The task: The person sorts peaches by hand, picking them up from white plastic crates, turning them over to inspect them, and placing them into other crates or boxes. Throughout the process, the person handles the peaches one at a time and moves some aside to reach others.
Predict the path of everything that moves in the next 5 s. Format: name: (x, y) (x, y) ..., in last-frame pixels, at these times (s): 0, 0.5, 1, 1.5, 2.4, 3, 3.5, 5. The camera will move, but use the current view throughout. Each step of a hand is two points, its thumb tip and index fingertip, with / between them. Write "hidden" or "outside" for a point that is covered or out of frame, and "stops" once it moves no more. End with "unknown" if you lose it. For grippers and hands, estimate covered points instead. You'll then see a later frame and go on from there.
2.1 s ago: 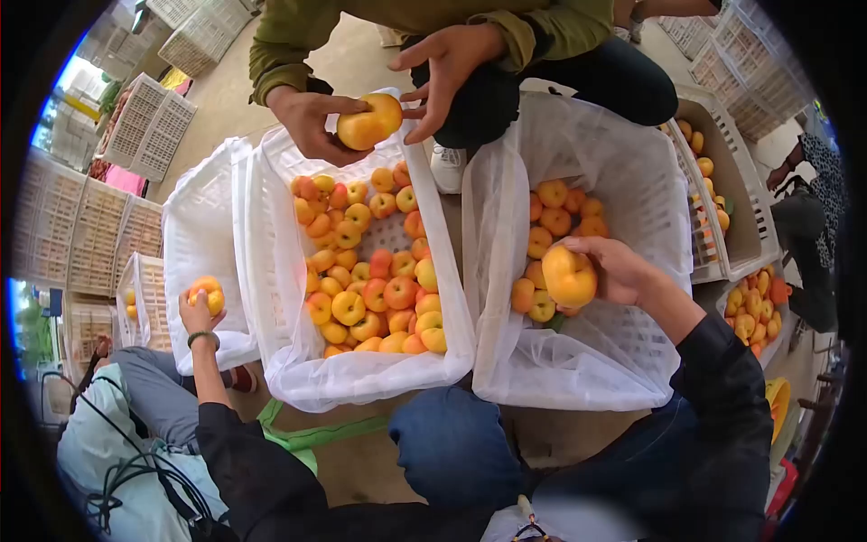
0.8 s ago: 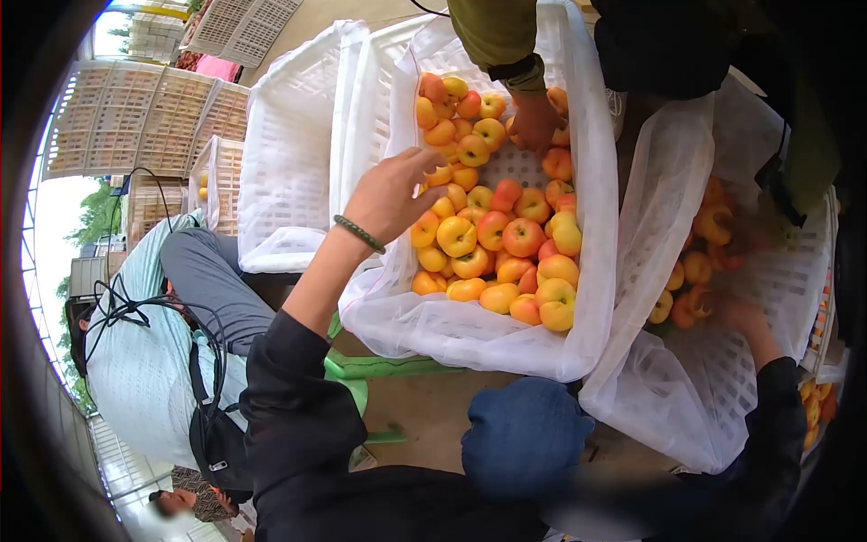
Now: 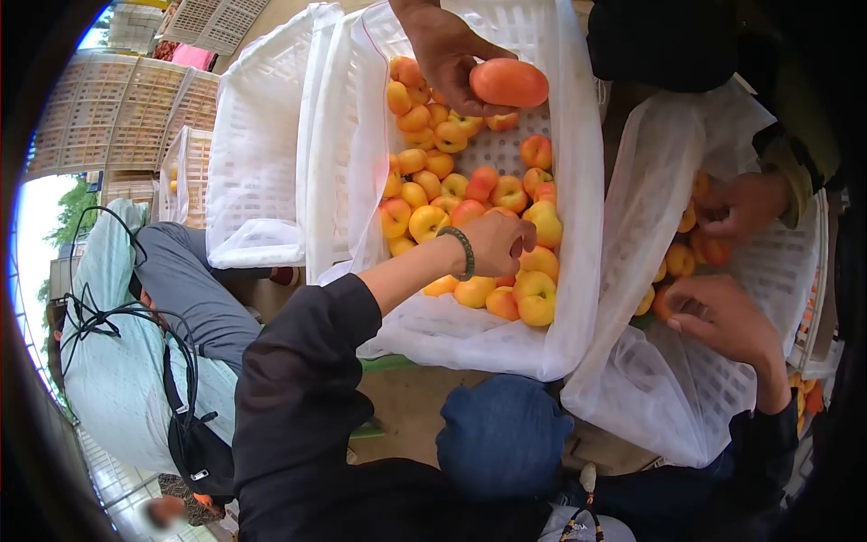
yellow-orange flat peach: (539, 263) (537, 283) (641, 309) (656, 326) (616, 425) hidden hidden hidden
red-blushed peach: hidden hidden (625, 346) (656, 359) (631, 458) hidden hidden hidden
large yellow peach: (535, 289) (535, 289) (535, 289) (519, 293) (482, 475) hidden hidden hidden
left hand: (503, 261)/(524, 239) (527, 295)/(531, 269) (533, 279)/(518, 280) (510, 289)/(514, 268) (475, 332)/(532, 338) unknown
right hand: (679, 324)/(673, 301) (597, 311)/(590, 286) (651, 283)/(605, 280) (646, 275)/(625, 301) (654, 358)/(571, 387) unknown

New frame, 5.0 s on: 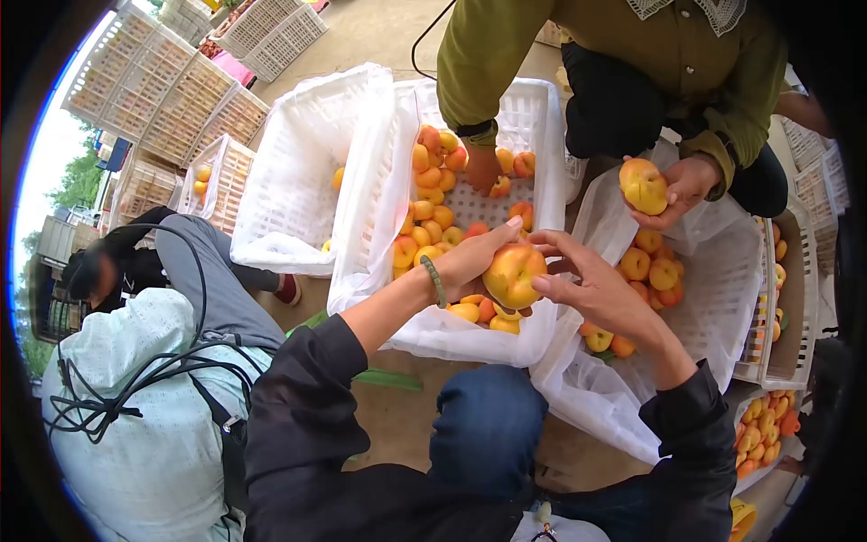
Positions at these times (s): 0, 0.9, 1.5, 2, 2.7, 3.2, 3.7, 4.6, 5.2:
yellow and red peach: (515, 275) (596, 285) (564, 350) (535, 344) (431, 297) hidden hidden hidden hidden
yellow flat peach: hidden (511, 304) (511, 287) (480, 322) (404, 303) hidden hidden hidden hidden
left hand: (514, 217)/(536, 252) (507, 309)/(523, 282) (492, 280)/(524, 263) (492, 327)/(511, 302) (365, 296)/(420, 264) (347, 242)/(345, 236) (330, 242)/(328, 238) (421, 322)/(421, 297) (514, 392)/(513, 363)
right hand: (540, 286)/(538, 247) (608, 248)/(589, 259) (546, 293)/(530, 274) (545, 317)/(530, 304) (488, 321)/(477, 265) (681, 362)/(679, 345) (730, 410)/(726, 400) (746, 414)/(760, 400) (734, 384)/(732, 386)

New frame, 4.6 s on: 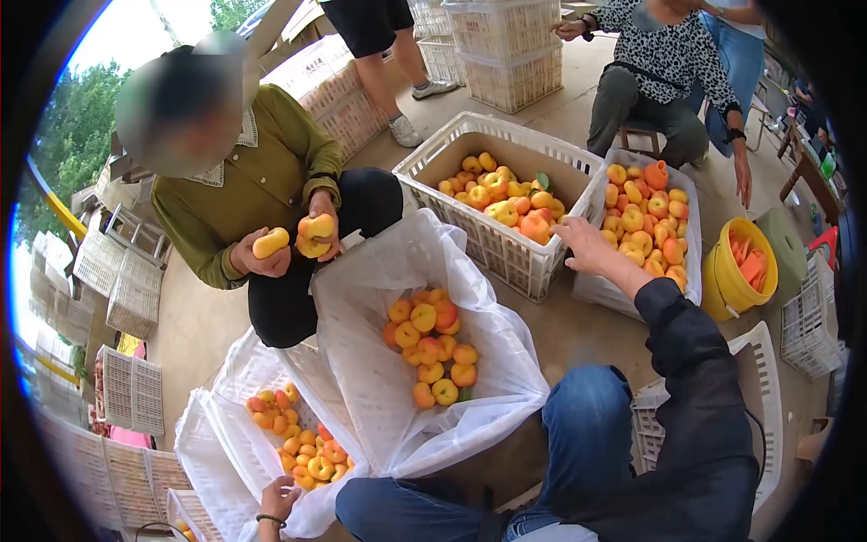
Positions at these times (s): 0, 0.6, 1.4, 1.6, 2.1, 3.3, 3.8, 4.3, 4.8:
yellow blushed peach: hidden hidden (489, 223) (490, 224) (501, 231) (503, 239) hidden hidden hidden
left hand: (299, 491)/(290, 480) (336, 482)/(326, 470) (440, 455)/(436, 436) (432, 449)/(428, 428) (432, 450)/(427, 429) (427, 451)/(421, 434) (427, 450)/(422, 434) (421, 455)/(414, 439) (418, 452)/(412, 435)
right hand: (566, 258)/(558, 236) (539, 266)/(542, 268) (512, 244)/(495, 233) (514, 249)/(491, 225) (546, 265)/(525, 243) (510, 234)/(490, 227) (520, 236)/(505, 234) (515, 238)/(517, 236) (518, 238)/(516, 226)

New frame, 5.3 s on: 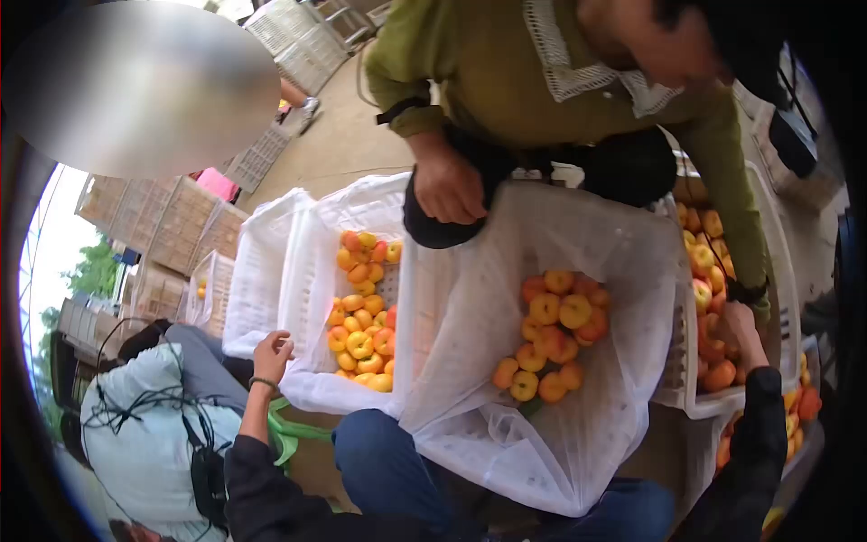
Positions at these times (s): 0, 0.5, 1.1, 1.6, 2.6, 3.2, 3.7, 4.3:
orange-red peach: (715, 332) (716, 340) (448, 438) (257, 322) hidden hidden hidden hidden
golden flat peach: hidden hidden hidden (356, 344) (356, 344) (365, 346) (322, 329) (336, 369)
left hand: (289, 346)/(288, 336) (389, 387)/(397, 367) (426, 409)/(462, 407) (260, 317)/(250, 311) (326, 308)/(327, 296) (361, 351)/(371, 335) (319, 318)/(352, 325) (323, 357)/(327, 347)
right hand: (716, 327)/(724, 322) (724, 347)/(720, 350) (580, 491)/(567, 446) (527, 438)/(526, 414) (468, 386)/(475, 371) (436, 389)/(438, 370) (323, 342)/(325, 298) (346, 337)/(356, 349)

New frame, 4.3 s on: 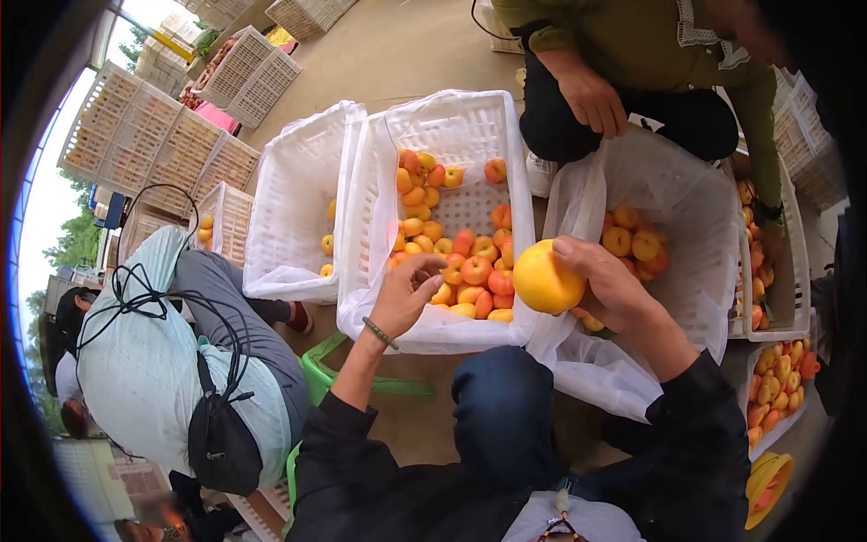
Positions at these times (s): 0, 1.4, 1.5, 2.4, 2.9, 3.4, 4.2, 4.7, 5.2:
golden flat peach: (549, 276) (600, 278) (604, 281) (674, 321) (635, 338) (654, 310) (752, 309) (758, 286) (751, 287)
orange flat peach: hidden (480, 301) (480, 295) (614, 281) (607, 334) (609, 352) stops
left hand: (443, 279)/(443, 267) (478, 307)/(479, 286) (469, 302)/(477, 282) (538, 298)/(559, 261) (459, 312)/(461, 306) (456, 312)/(459, 309) (451, 311)/(449, 313) (436, 320)/(432, 307) (441, 312)/(440, 318)
right hand: (562, 237)/(539, 257) (592, 249)/(584, 266) (595, 249)/(587, 268) (640, 300)/(622, 275) (614, 334)/(616, 319) (634, 296)/(644, 299) (749, 292)/(737, 293) (756, 289)/(757, 271) (763, 287)/(758, 274)

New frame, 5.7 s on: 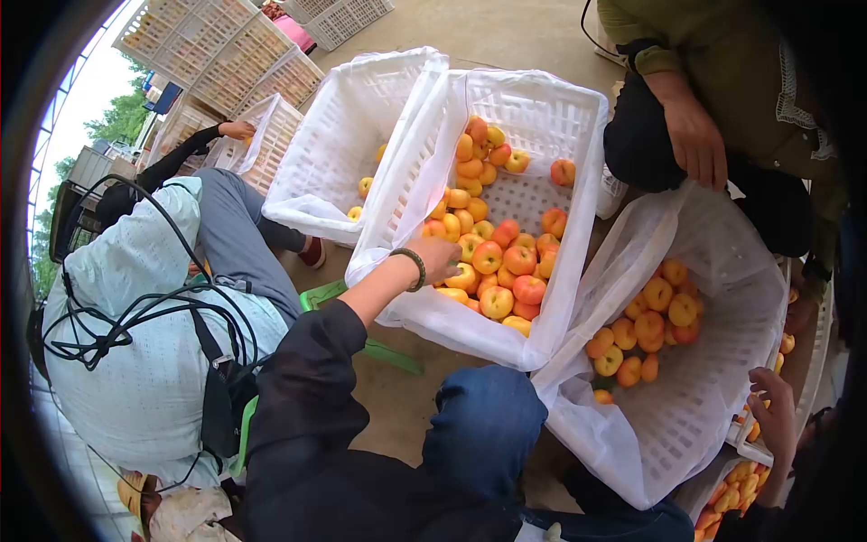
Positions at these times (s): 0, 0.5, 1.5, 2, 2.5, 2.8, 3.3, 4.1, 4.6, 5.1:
yellow flat peach: hidden (449, 227) (523, 225) (517, 254) (519, 256) (518, 260) (519, 259) (516, 246) (521, 254) (517, 255)
bright yellow peach: hidden hidden hidden hidden (464, 232) (413, 166) (365, 215) hidden hidden hidden
round yellow peach: hidden hidden hidden hidden hidden hidden hidden hidden (458, 222) (474, 195)
left hand: (455, 276)/(453, 260) (442, 232)/(445, 226) (511, 218)/(516, 211) (458, 234)/(457, 234) (459, 235)/(464, 223) (402, 160)/(411, 155) (370, 213)/(367, 207) (386, 134)/(388, 130) (436, 239)/(447, 224) (463, 167)/(489, 195)
right hand: (755, 404)/(761, 377) (721, 403)/(720, 369) (516, 235)/(523, 207) (513, 269)/(522, 239) (513, 271)/(524, 240) (513, 273)/(518, 235) (515, 273)/(523, 241) (519, 267)/(524, 253) stops

